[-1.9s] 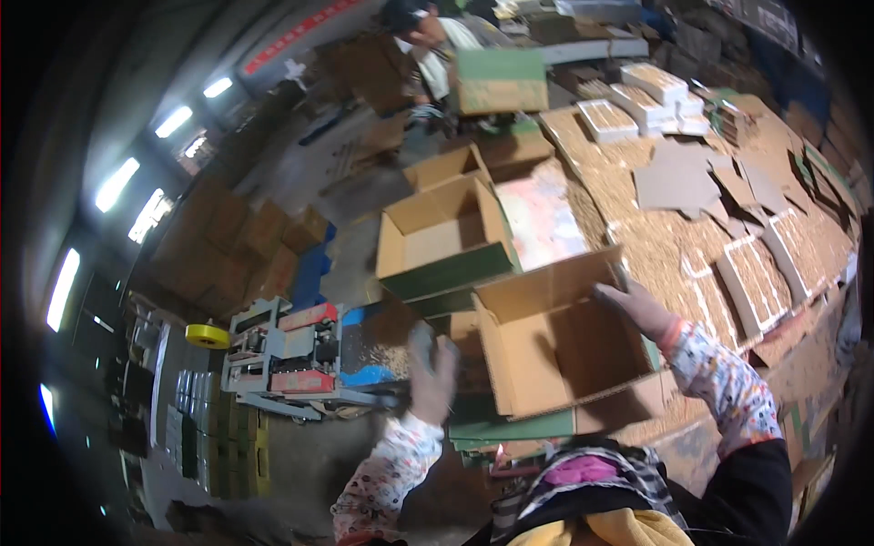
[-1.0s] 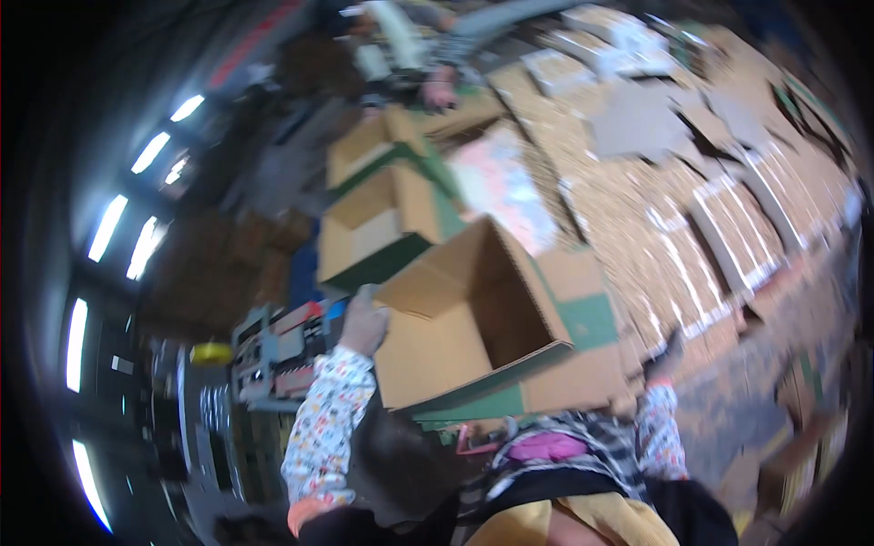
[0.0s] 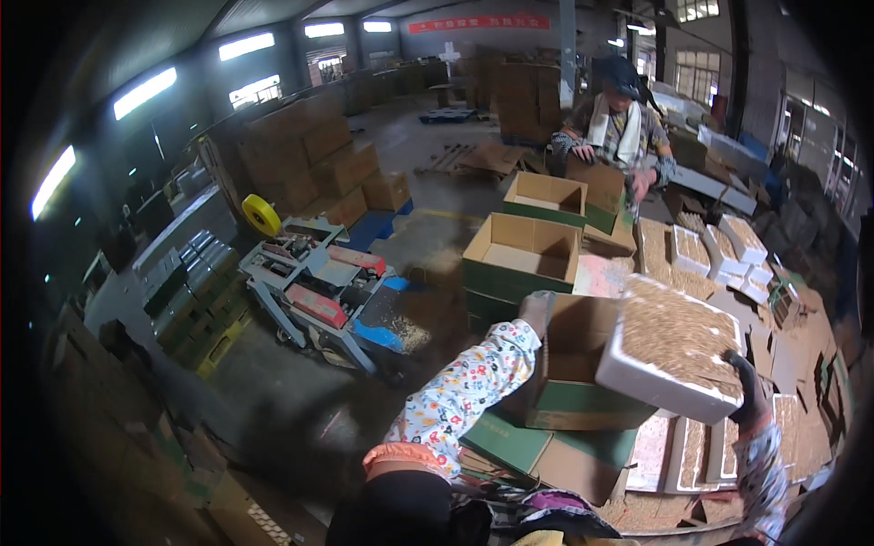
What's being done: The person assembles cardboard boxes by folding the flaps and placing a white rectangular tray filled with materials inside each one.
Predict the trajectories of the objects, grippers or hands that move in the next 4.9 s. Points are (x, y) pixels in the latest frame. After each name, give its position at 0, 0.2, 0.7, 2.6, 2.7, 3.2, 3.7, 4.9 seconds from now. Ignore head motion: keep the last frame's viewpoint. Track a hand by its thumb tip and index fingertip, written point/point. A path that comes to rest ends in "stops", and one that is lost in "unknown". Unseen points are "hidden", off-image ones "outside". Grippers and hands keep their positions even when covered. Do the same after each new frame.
green and brown cardboard box: (580, 369) (593, 410) (601, 374) (613, 362) (624, 358) (649, 343) (548, 240) (556, 217)
green and brown cardboard box: (560, 455) (560, 455) (560, 455) (560, 455) (560, 455) (560, 455) (560, 455) (584, 329)
white foam tray with filling: (672, 348) (622, 345) (624, 336) hidden hidden hidden hidden hidden
cardboard liner sheet: hidden hidden hidden (605, 370) (605, 370) (661, 337) (541, 233) (562, 210)
left hand: (553, 286)/(561, 294) (566, 296)/(572, 301) (567, 293)/(568, 288) (596, 354)/(604, 329) (576, 326)/(565, 298) (576, 320)/(570, 312) (477, 292)/(473, 288) (511, 261)/(514, 259)
right hand: (734, 370)/(725, 362) (679, 333)/(668, 337) (660, 339)/(664, 334) (673, 354)/(666, 338) (693, 352)/(689, 338) (684, 385)/(681, 375) (606, 257)/(599, 254) (716, 308)/(714, 305)

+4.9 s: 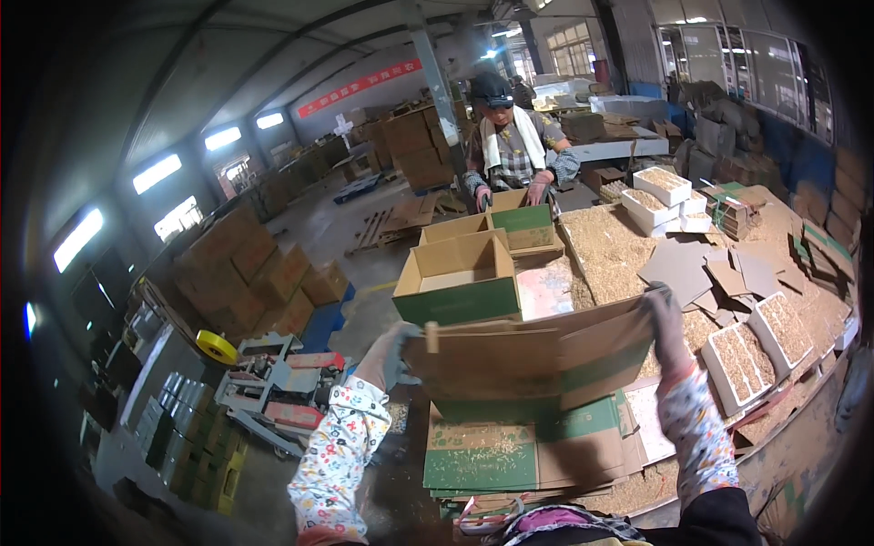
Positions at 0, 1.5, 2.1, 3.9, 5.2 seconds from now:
green and brown cardboard box: (530, 362) (543, 398) (577, 386) (575, 409) (570, 375)
white foam tray with filling: (737, 366) (737, 366) (737, 366) (578, 359) (570, 403)
left hand: (419, 348)/(422, 344) (489, 390)/(480, 370) (501, 423)/(497, 387) (526, 329)/(516, 314) (507, 344)/(500, 332)
right hand: (641, 301)/(639, 298) (602, 313)/(593, 302) (641, 309)/(628, 316) (635, 341)/(628, 346) (685, 280)/(685, 265)

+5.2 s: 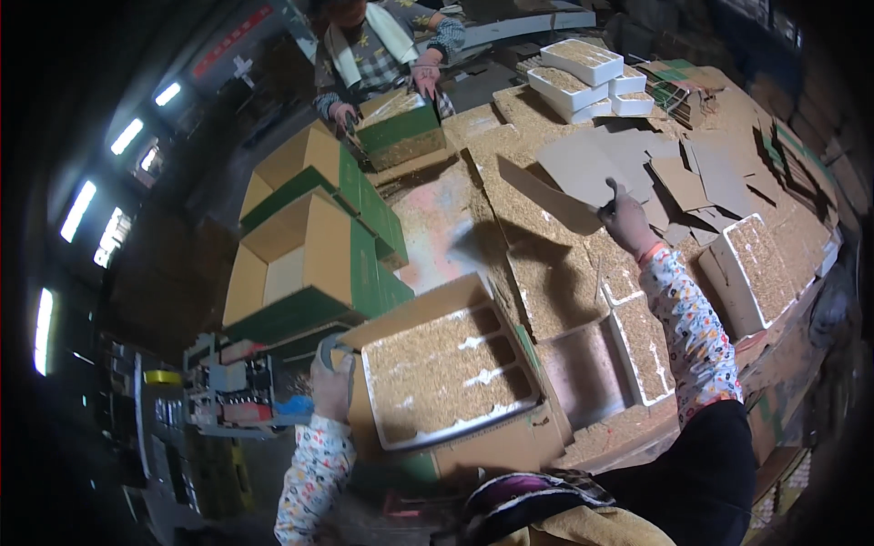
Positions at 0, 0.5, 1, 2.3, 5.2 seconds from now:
green and brown cardboard box: (440, 375) (391, 439) (397, 428) (306, 284) (254, 256)
green and brown cardboard box: (471, 453) (471, 453) (471, 453) (471, 453) (414, 386)
white foam tray with filling: (647, 348) (647, 348) (647, 348) hidden (663, 327)
cardboard liner sheet: (549, 198) (424, 386) (416, 418) hidden hidden
left hand: (350, 361)/(341, 345) (332, 405)/(313, 369) (383, 405)/(384, 380) (299, 356)/(310, 343) (351, 358)/(337, 336)
right hand: (600, 211)/(600, 187) (516, 414)/(513, 400) (495, 352)/(478, 327) (407, 302)/(401, 298) (671, 369)/(684, 359)

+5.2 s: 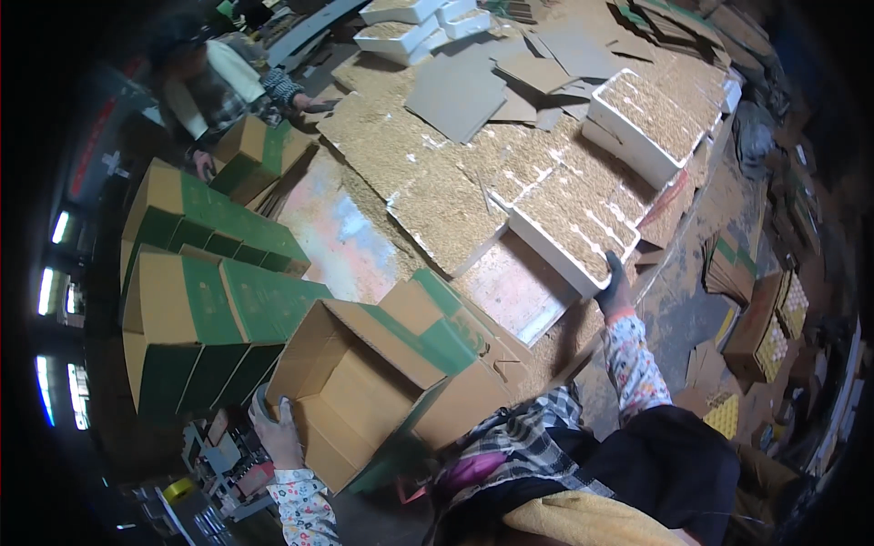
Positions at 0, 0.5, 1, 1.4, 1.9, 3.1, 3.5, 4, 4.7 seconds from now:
green and brown cardboard box: (358, 393) (388, 410) (400, 442) (349, 386) (367, 368) (350, 499) stops
white foam tray with filling: (574, 229) (320, 437) (294, 460) (360, 470) (360, 470) (360, 470) (360, 470) (360, 470) hidden
cardboard liner sheet: (535, 72) (535, 72) (535, 72) (535, 72) (538, 55) (289, 366) (225, 366) (280, 459) (345, 408)
brown cardboard scrap: hidden hidden hidden hidden hidden hidden hidden (321, 440) (467, 437)
left hand: (282, 397)/(262, 383) (261, 410)/(268, 403) (253, 415)/(259, 409) (287, 397)/(255, 377) (298, 374)/(265, 377) (251, 409)/(257, 391) (250, 441)/(236, 433) (237, 463)/(237, 445) (384, 454)/(360, 429)
right hand: (600, 266)/(610, 251) (386, 403)/(377, 377) (332, 426)/(334, 421) (338, 372)/(311, 307) (544, 77)/(547, 67) (311, 313)/(310, 287) (268, 387)/(266, 272) (293, 372)/(263, 328) (400, 425)/(376, 395)

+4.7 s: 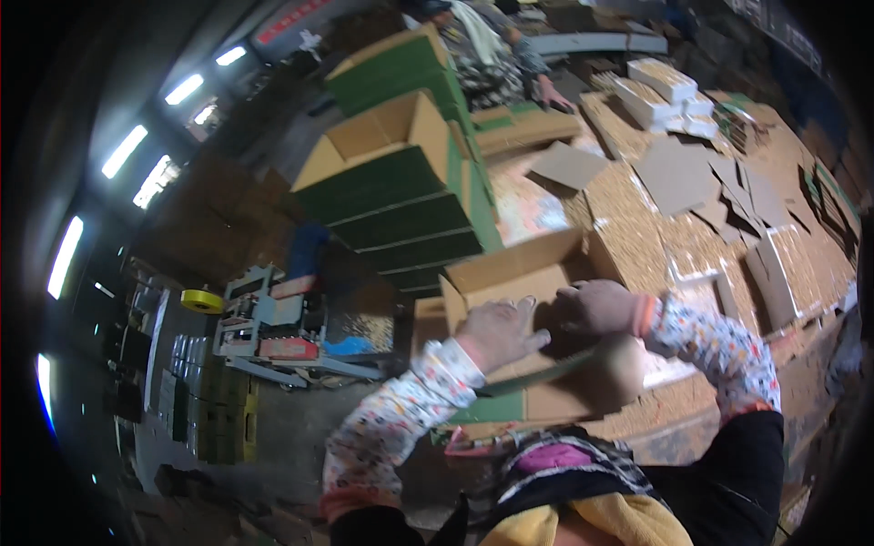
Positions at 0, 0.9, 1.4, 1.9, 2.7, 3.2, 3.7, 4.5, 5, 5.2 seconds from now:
green and brown cardboard box: (533, 311) (559, 270) (373, 139) (341, 131) stops
green and brown cardboard box: (526, 403) (526, 403) (526, 403) (488, 354) (469, 303) (470, 313) (509, 330) (474, 375) (528, 287) (526, 278)
cardboard liner sheet: (526, 298) (567, 264) hidden hidden hidden hidden hidden hidden hidden hidden
left hand: (542, 349)/(522, 323) (453, 285)/(445, 272) (332, 233)/(315, 227) (416, 309)/(398, 303) (371, 275)/(385, 277) (391, 292)/(380, 296) (424, 315)/(407, 317) (431, 335)/(405, 315) (426, 325)/(416, 307) (453, 261)/(431, 233)
right hand: (566, 335)/(557, 304) (644, 282)/(627, 274) (472, 127)/(463, 127) (609, 273)/(605, 266) (642, 214)/(652, 212) (637, 251)/(611, 215) (647, 238)/(635, 235) (525, 389)/(523, 327) (575, 267)/(569, 251) (602, 252)/(588, 245)

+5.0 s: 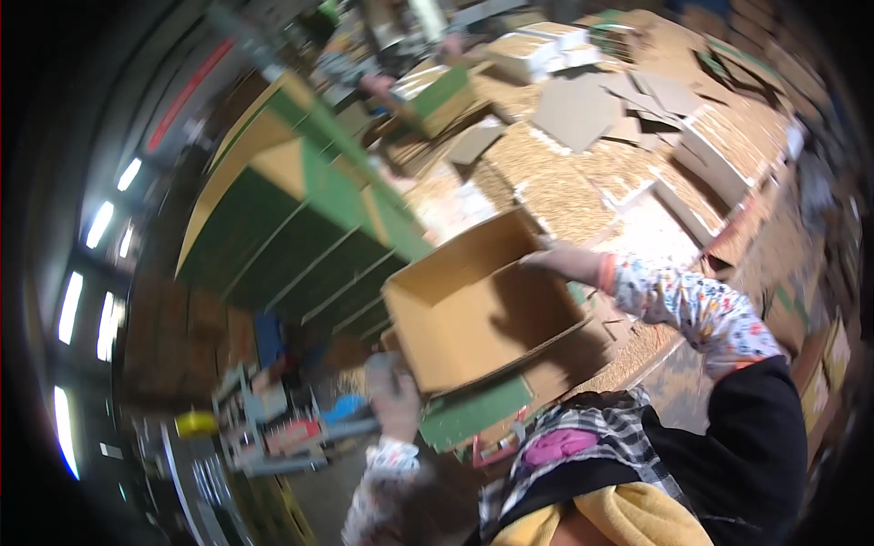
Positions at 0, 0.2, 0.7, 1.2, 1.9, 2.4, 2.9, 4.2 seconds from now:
green and brown cardboard box: (485, 303) (478, 297) (474, 304) (492, 295) (492, 283) (510, 257) (503, 322) (504, 229)
white foam tray with filling: (567, 202) (567, 202) (553, 197) (549, 172) (489, 288) (489, 288) hidden hidden
cardboard liner sheet: (574, 112) (574, 112) (574, 112) (574, 112) (574, 112) (577, 106) (477, 260) hidden
left hand: (402, 379)/(386, 366) (401, 308)/(368, 288) (402, 312)/(380, 277) (398, 297)/(398, 279) (411, 288)/(396, 271) (441, 266)/(398, 272) (339, 288)/(330, 274) (390, 304)/(393, 283)
right hand: (524, 263)/(512, 248) (544, 236)/(529, 234) (570, 200)/(595, 207) (616, 152)/(593, 148) (551, 177)/(533, 146) (573, 148)/(577, 135) (543, 259)/(538, 255) (588, 221)/(581, 213)

